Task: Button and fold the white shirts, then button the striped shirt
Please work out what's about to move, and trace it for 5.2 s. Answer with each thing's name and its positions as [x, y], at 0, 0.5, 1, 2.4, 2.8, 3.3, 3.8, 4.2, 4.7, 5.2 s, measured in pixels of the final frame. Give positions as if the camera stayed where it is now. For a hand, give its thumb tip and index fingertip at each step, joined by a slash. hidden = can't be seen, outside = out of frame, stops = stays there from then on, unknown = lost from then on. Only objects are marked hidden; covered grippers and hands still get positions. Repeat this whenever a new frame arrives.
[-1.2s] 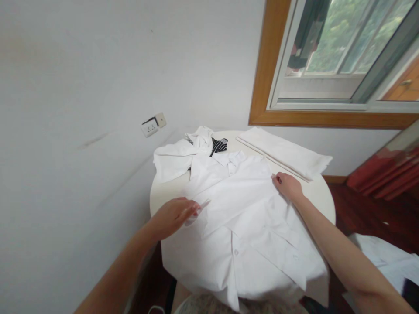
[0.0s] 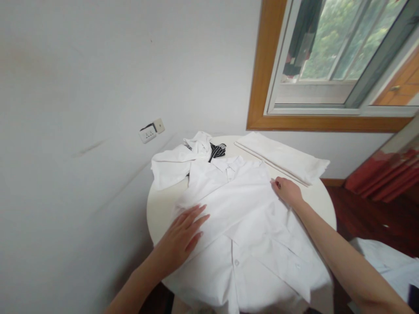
white button-up shirt: [238, 229] [239, 230] [238, 232] [236, 235] [235, 236] [234, 235] [233, 235] [233, 236] [236, 236] [237, 236]
left hand: [196, 233]/[206, 217] [212, 252]/[219, 225] [205, 196]/[209, 192] [194, 177]/[191, 179] [194, 175]/[192, 184] [195, 176]/[191, 181] [192, 177]/[188, 179] [187, 176]/[185, 176] [190, 194]/[184, 199] [194, 179]/[185, 185]
right hand: [272, 182]/[277, 186] [272, 183]/[277, 187] [262, 181]/[261, 183] [253, 192]/[254, 183] [226, 187]/[223, 182] [209, 187]/[213, 185] [212, 185]/[213, 184] [216, 182]/[214, 181] [247, 187]/[243, 184] [245, 191]/[242, 183]

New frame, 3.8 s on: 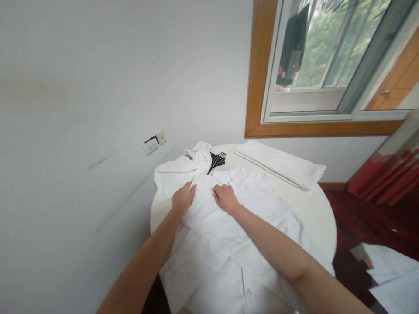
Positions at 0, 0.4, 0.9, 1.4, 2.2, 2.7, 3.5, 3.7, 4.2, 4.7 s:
white button-up shirt: [236, 244] [235, 245] [238, 245] [239, 245] [240, 246] [240, 244] [235, 219] [235, 219] [235, 224] [235, 225]
left hand: [194, 186]/[190, 189] [189, 186]/[187, 186] [193, 204]/[186, 209] [196, 188]/[187, 195] [210, 185]/[210, 182] [227, 205]/[225, 194] [233, 190]/[233, 182] stops
right hand: [214, 194]/[215, 193] [217, 191]/[216, 190] [247, 194]/[243, 192] [246, 199]/[243, 191] [245, 198]/[244, 187] [249, 192]/[250, 182] [233, 189]/[234, 181] [234, 189]/[234, 181] unknown

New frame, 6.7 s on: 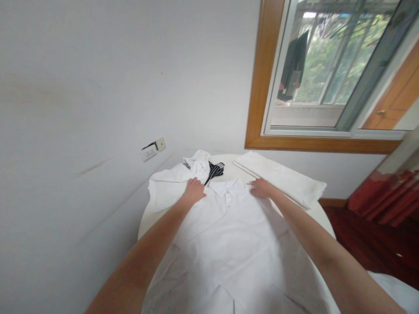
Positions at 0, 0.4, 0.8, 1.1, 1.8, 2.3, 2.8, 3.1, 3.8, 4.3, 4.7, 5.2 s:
white button-up shirt: [230, 251] [231, 244] [233, 229] [235, 250] stops
left hand: [206, 195]/[202, 192] [206, 181]/[207, 178] [202, 172]/[201, 170] [188, 224]/[194, 223] [180, 234]/[193, 228] [183, 205]/[185, 210] [197, 193]/[191, 202] [192, 193]/[189, 197] [189, 194]/[186, 196] [197, 194]/[198, 188] [226, 210]/[228, 201] [214, 208]/[213, 197]
right hand: [251, 191]/[251, 186] [256, 179]/[255, 175] [264, 169]/[261, 167] [275, 221]/[266, 218] [283, 225]/[269, 222] [277, 209]/[273, 209] [269, 188]/[273, 193] [268, 190]/[271, 192] [269, 191]/[271, 192] [268, 189]/[268, 185] [229, 207]/[228, 197] [259, 200]/[261, 191]

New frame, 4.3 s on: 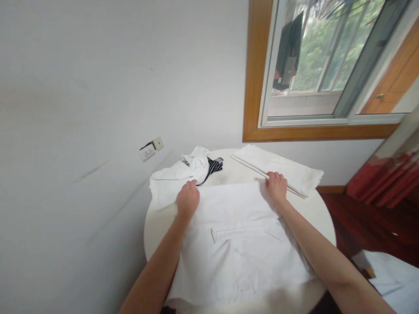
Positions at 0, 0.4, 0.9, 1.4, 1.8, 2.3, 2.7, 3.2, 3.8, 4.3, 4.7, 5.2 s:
left hand: [197, 190]/[198, 183] [226, 203]/[228, 194] [215, 201]/[213, 191] [220, 207]/[221, 197] [219, 229]/[221, 214] [204, 234]/[203, 217] [213, 260]/[221, 237] [216, 280]/[227, 258] [228, 290]/[242, 265] [231, 295]/[240, 267] outside/[248, 294] [243, 289]/[254, 268]
right hand: [267, 180]/[266, 176] [229, 200]/[227, 190] [258, 191]/[259, 182] [254, 194]/[251, 190] [244, 225]/[241, 209] [273, 222]/[271, 207] [264, 242]/[255, 223] [261, 276]/[251, 255] [253, 295]/[246, 279] [261, 264]/[254, 261] [256, 287]/[246, 279] [267, 288]/[254, 276]

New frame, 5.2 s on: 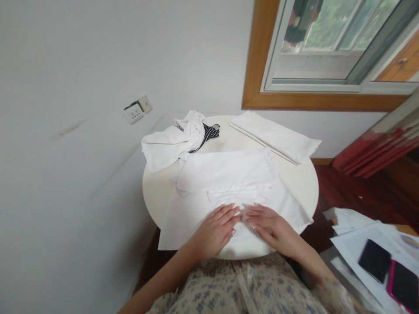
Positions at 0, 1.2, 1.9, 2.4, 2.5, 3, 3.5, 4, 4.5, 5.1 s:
left hand: [234, 232]/[243, 218] [186, 160]/[178, 165] [188, 156]/[186, 155] [190, 154]/[187, 157] [190, 152]/[187, 156] [188, 150]/[187, 150] [189, 157]/[187, 157] [195, 154]/[191, 148] [212, 164]/[213, 156] [210, 163]/[210, 154]
right hand: [254, 230]/[243, 223] [273, 154]/[273, 155] [262, 149]/[263, 150] [263, 148]/[264, 151] [263, 150]/[265, 152] [263, 147]/[264, 149] [263, 151]/[266, 153] [261, 148]/[263, 144] [236, 160]/[238, 152] [240, 153]/[241, 145]

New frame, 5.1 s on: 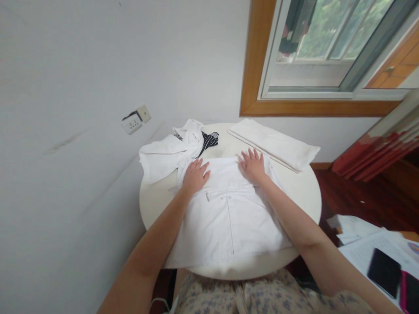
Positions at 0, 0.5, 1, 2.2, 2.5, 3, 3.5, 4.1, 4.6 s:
white button-up shirt: [229, 202] [230, 202] [230, 202] [230, 203] [230, 203] [231, 201] [231, 180] [227, 179] [227, 177]
left hand: [210, 172]/[209, 163] [209, 172]/[207, 163] [208, 172]/[207, 163] [206, 264]/[212, 234] [207, 257]/[214, 241] [179, 245]/[198, 236] [175, 182]/[173, 180] [178, 175]/[178, 171] [181, 172]/[179, 165]
right hand: [240, 161]/[241, 153] [221, 169]/[222, 161] [251, 164]/[253, 156] [283, 252]/[263, 224] [279, 249]/[260, 231] [291, 232]/[271, 218] [285, 175]/[284, 171] [268, 166]/[270, 167] [269, 165]/[271, 163]

